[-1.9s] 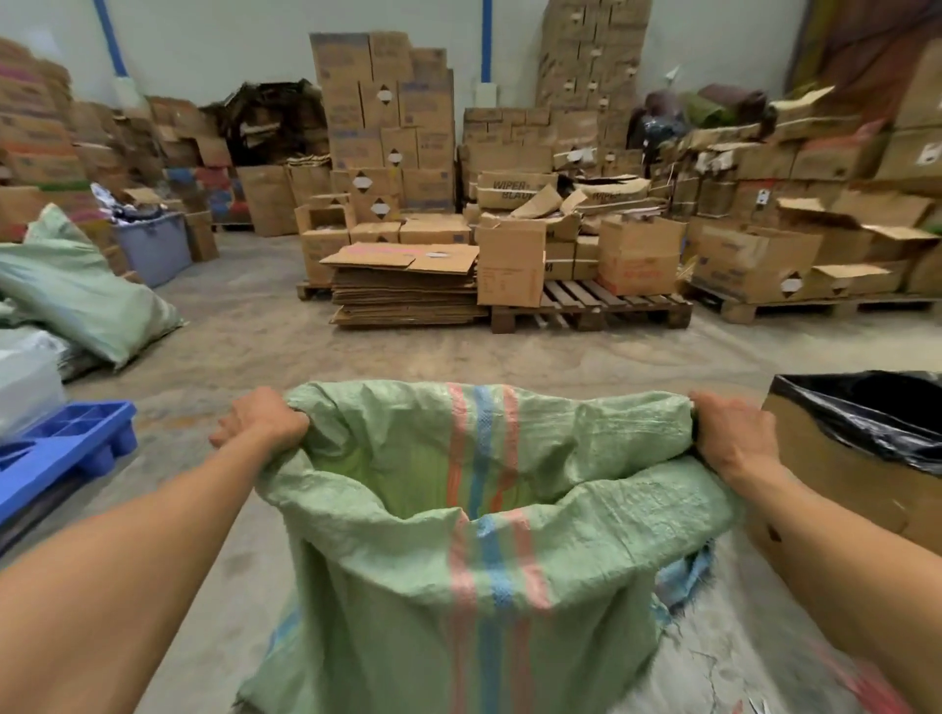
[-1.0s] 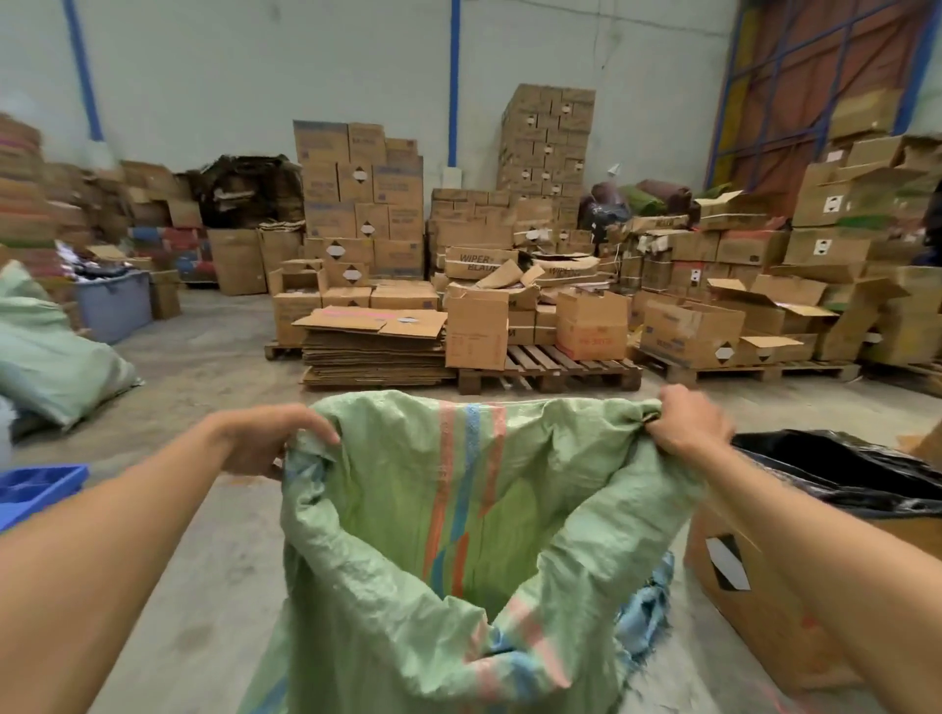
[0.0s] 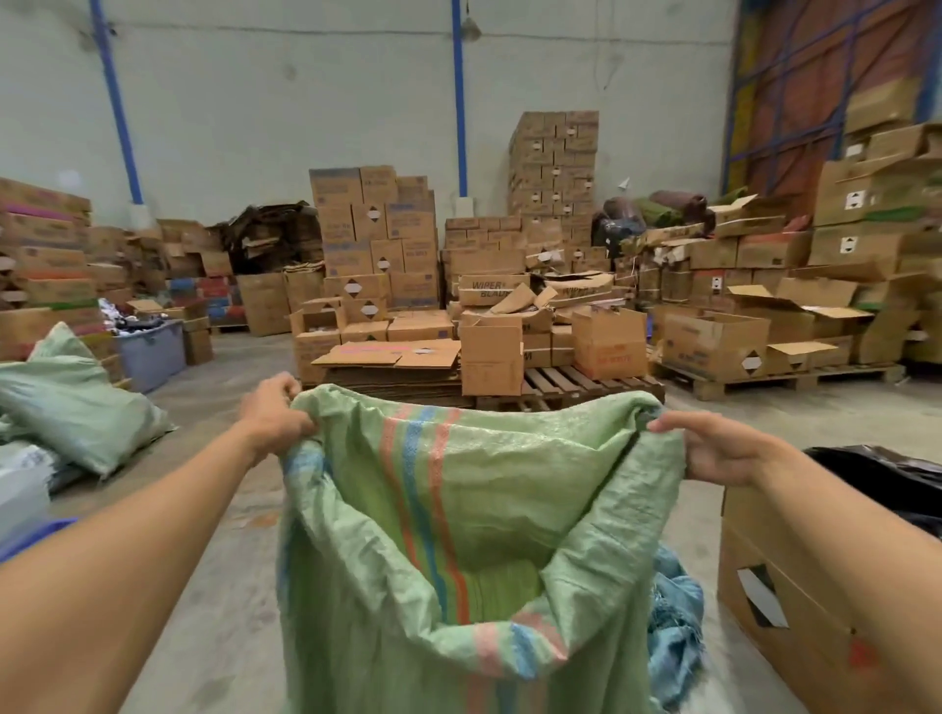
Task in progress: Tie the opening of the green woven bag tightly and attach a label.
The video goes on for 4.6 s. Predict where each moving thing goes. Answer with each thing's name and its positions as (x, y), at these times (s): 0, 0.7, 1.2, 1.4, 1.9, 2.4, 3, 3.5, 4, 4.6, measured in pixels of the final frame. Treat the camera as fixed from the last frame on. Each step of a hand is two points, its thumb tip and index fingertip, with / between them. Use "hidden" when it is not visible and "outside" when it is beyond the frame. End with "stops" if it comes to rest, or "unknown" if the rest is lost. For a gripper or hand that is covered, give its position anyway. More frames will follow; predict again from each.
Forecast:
green woven bag with red and blue stripes: (471, 559) (482, 543) (479, 481) (478, 470) (485, 460) (509, 428) (502, 457) (516, 484) (497, 454) (491, 472)
left hand: (305, 425)/(303, 401) (337, 363)/(329, 366) (284, 349)/(253, 356) (309, 310)/(301, 331) (283, 336)/(265, 336) (453, 147)/(437, 159) (472, 153)/(479, 175) (517, 440)/(527, 402) (488, 209)/(472, 234) (513, 316)/(510, 273)
right hand: (642, 437)/(629, 426) (643, 378)/(634, 382) (736, 328)/(750, 324) (697, 323)/(704, 310) (776, 285)/(755, 279) (620, 137)/(611, 163) (515, 217)/(535, 198) (554, 236)/(569, 212) (483, 274)/(483, 256) (502, 264)/(488, 253)

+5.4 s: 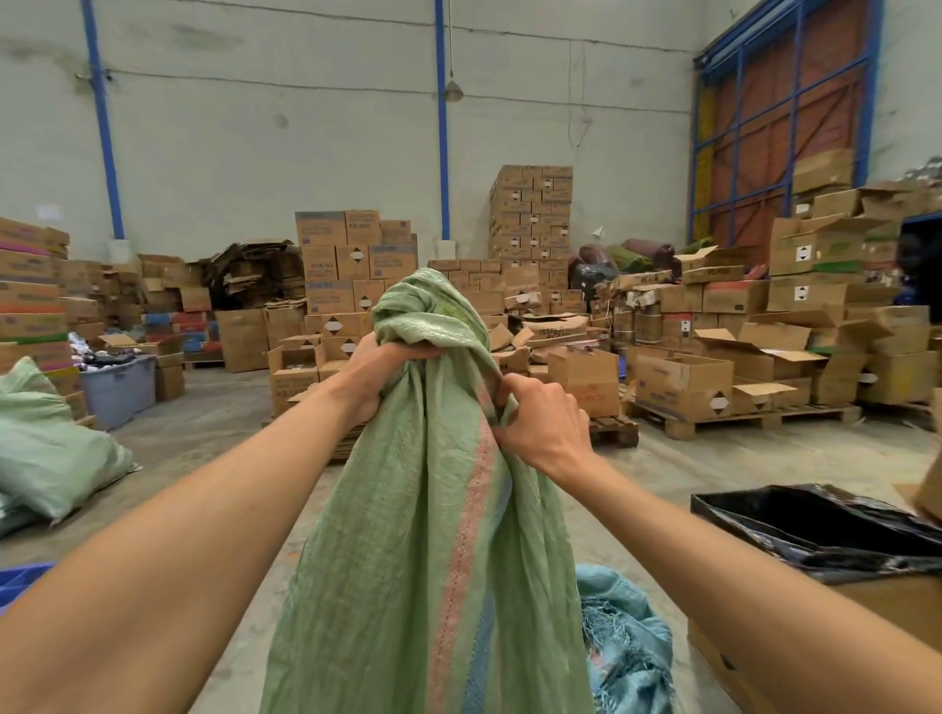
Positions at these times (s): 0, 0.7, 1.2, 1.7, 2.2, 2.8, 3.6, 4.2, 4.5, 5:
green woven bag with red and blue stripes: (430, 530) (409, 522) (412, 519) (438, 527) (430, 595) (457, 655) outside outside outside outside
left hand: (445, 351)/(439, 332) (398, 337)/(390, 323) (392, 347)/(385, 324) (452, 364)/(450, 340) (455, 356)/(451, 357) (460, 651)/(451, 589) (448, 610)/(474, 624) (525, 661)/(531, 668) outside outside
right hand: (486, 412)/(498, 396) (504, 379)/(501, 385) (511, 273)/(508, 278) (443, 281)/(472, 260) (438, 451)/(451, 439) (451, 431)/(462, 441) (496, 682)/(500, 657) outside outside outside

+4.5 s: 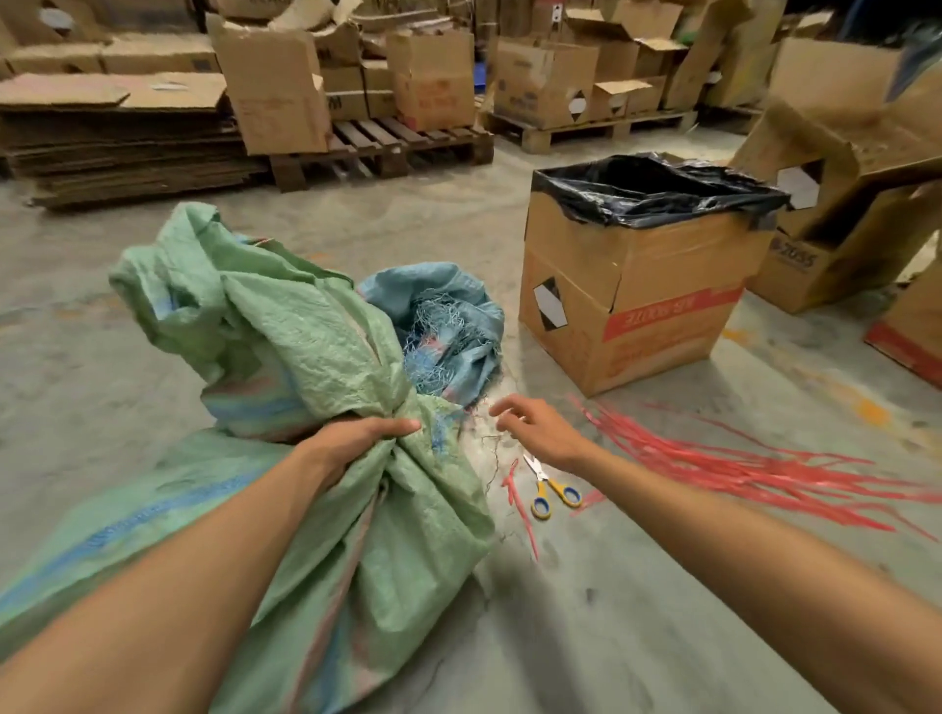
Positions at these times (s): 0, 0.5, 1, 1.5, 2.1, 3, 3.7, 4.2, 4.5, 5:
green woven bag with red and blue stripes: (339, 493) (329, 515) (325, 527) (321, 502) (294, 503) (120, 476) (118, 442) (167, 457) (167, 456) (195, 458)
red plastic string: (670, 483) (673, 495) (682, 497) (608, 474) (551, 475) (156, 340) hidden hidden hidden hidden
left hand: (429, 426)/(419, 428) (411, 446)/(412, 452) (404, 444)/(401, 449) (365, 434)/(373, 439) (348, 419)/(340, 432) (132, 354)/(177, 350) outside/(34, 313) outside outside/(18, 264) (111, 330)/(96, 300)
right hand: (506, 420)/(493, 423) (596, 513)/(594, 512) (585, 479)/(587, 483) (591, 363)/(590, 371) (599, 369)/(602, 376) (261, 343)/(254, 336) (192, 311)/(192, 324) (235, 291)/(214, 304) (252, 287)/(221, 312) (268, 293)/(238, 316)

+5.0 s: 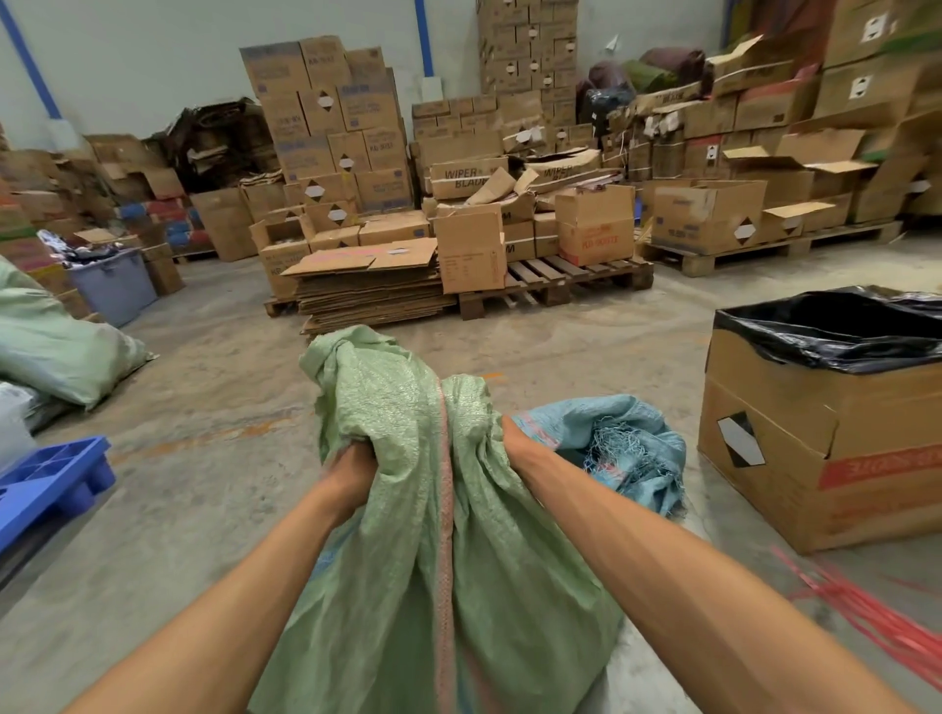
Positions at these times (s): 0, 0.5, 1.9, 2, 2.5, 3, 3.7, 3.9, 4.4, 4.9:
green woven bag with red and blue stripes: (439, 552) (440, 552) (457, 569) (458, 569) (464, 565) (462, 577) (470, 581) stops
red plastic string: hidden hidden (505, 432) (507, 425) (460, 389) (439, 402) (445, 440) stops
left hand: (407, 445)/(396, 422) (400, 435)/(402, 428) (297, 420)/(306, 427) (310, 414)/(315, 426) (442, 392)/(443, 401) (431, 403)/(434, 415) (423, 449)/(427, 438) (431, 451)/(414, 438) (444, 457)/(413, 448) (449, 465)/(414, 455)
right hand: (494, 420)/(475, 437) (491, 423)/(477, 432) (500, 425)/(513, 446) (506, 418)/(518, 439) (469, 386)/(483, 405) (461, 412)/(463, 415) (473, 457)/(471, 451) (464, 450)/(464, 450) (457, 447)/(456, 448) (453, 455)/(446, 442)

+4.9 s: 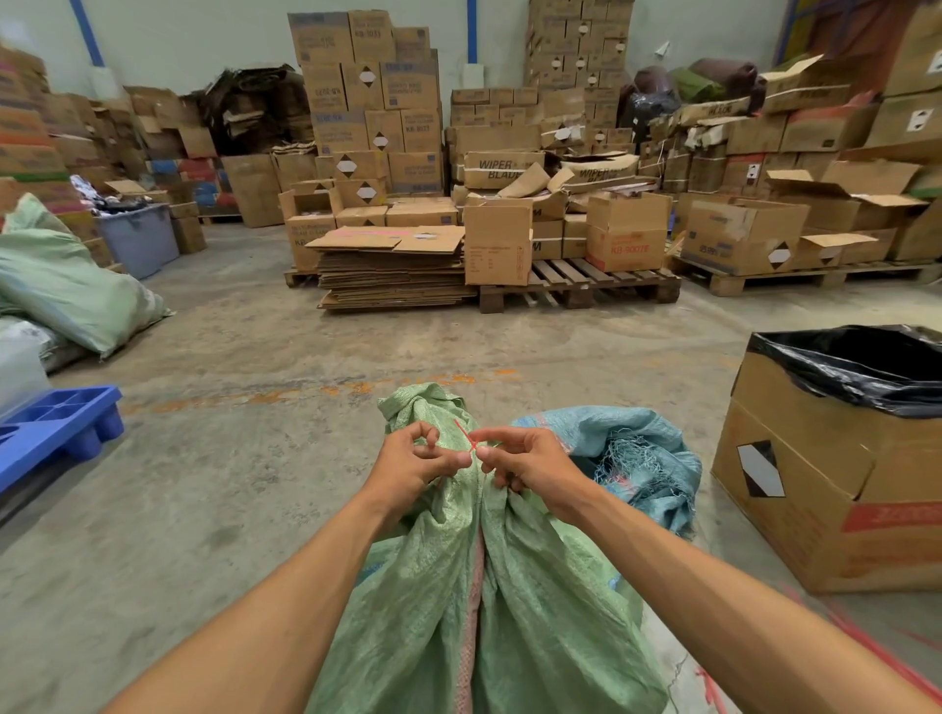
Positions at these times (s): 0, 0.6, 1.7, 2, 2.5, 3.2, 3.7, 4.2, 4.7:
green woven bag with red and blue stripes: (478, 581) (477, 585) (482, 574) (485, 576) (471, 574) (460, 541) (454, 563) (461, 572) (465, 573)
red plastic string: (467, 437) (464, 440) (476, 458) (473, 458) (471, 457) (468, 407) (479, 438) (470, 440) (477, 467)
left hand: (469, 459)/(435, 444) (466, 475)/(434, 450) (484, 475)/(479, 456) (474, 464)/(469, 470) (439, 460)/(415, 467) (416, 373)/(420, 381) (430, 422)/(422, 426) (451, 429)/(444, 438) (464, 467)/(453, 477)
right hand: (476, 450)/(469, 436) (471, 446)/(474, 448) (484, 450)/(480, 456) (476, 450)/(476, 454) (504, 450)/(499, 451) (518, 364)/(516, 362) (505, 417)/(499, 418) (492, 437)/(476, 434) (491, 451)/(496, 452)

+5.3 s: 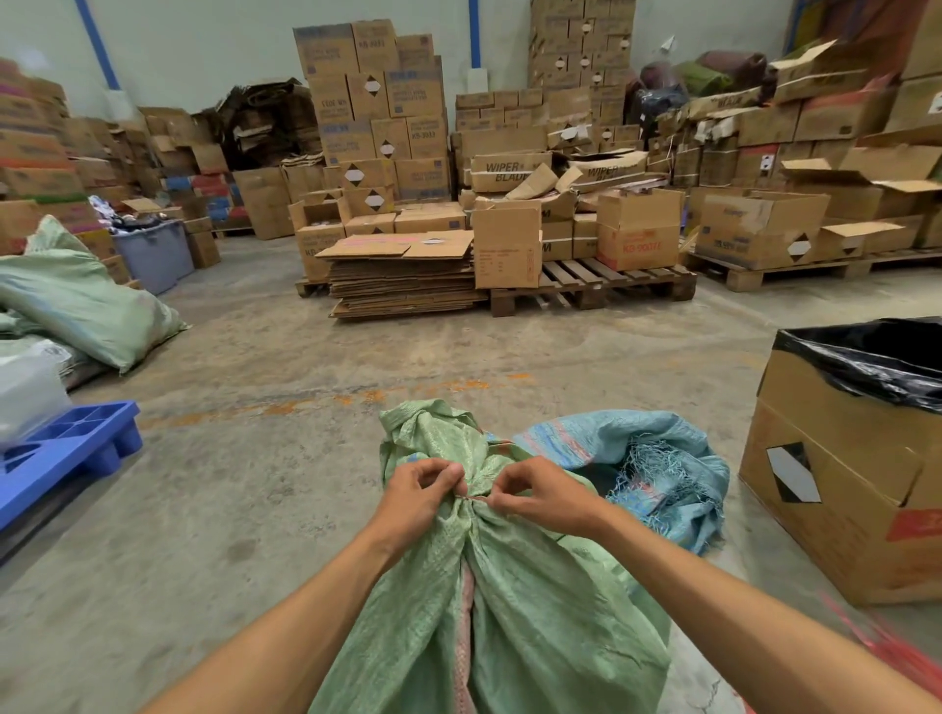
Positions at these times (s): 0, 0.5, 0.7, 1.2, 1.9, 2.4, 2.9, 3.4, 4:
left hand: (461, 467)/(466, 484) (463, 478)/(468, 468) (459, 480)/(466, 465) (464, 488)/(453, 482) (471, 490)/(454, 482) (469, 488)/(450, 484) (471, 490)/(449, 485) (469, 493)/(446, 497) (460, 497)/(461, 497)
right hand: (486, 498)/(496, 508) (477, 474)/(474, 487) (483, 465)/(470, 481) (480, 494)/(475, 487) (475, 489)/(475, 471) (475, 491)/(477, 482) (475, 480)/(478, 480) (477, 482)/(472, 477) (472, 488)/(477, 504)

